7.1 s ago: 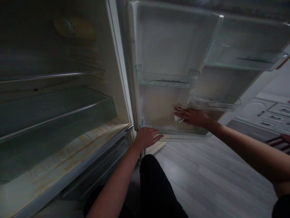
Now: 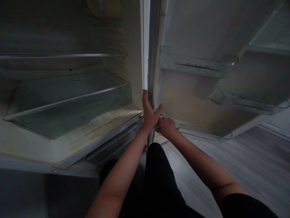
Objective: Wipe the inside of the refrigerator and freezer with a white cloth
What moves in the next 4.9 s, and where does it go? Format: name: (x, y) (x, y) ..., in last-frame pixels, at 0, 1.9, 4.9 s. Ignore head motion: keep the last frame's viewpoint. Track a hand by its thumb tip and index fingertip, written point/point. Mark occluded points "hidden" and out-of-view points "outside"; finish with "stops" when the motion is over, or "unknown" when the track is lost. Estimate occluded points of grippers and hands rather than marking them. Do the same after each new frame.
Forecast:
white cloth: (158, 123) (185, 123) (156, 160)
white refrigerator door: (217, 64) (211, 61) hidden
left hand: (161, 105)/(147, 91) (161, 104)/(157, 89) (48, 180)/outside
right hand: (159, 128)/(158, 119) (190, 116)/(181, 117) (162, 154)/(160, 153)

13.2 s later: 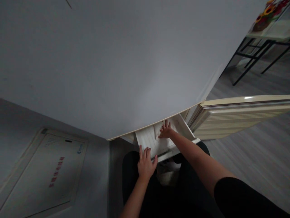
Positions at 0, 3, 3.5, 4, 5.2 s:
white cloth: (160, 130) hidden hidden hidden (170, 124)
left hand: (154, 155)/(152, 150) (158, 157)/(147, 146) (154, 158)/(148, 148) stops

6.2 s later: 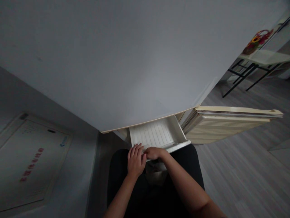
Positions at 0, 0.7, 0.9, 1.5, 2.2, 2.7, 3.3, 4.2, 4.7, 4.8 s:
white cloth: (150, 159) (196, 130) (189, 127) (178, 123) stops
left hand: (144, 154)/(144, 147) (148, 155)/(146, 153) stops
right hand: (144, 157)/(144, 159) (195, 135)/(188, 134) unknown

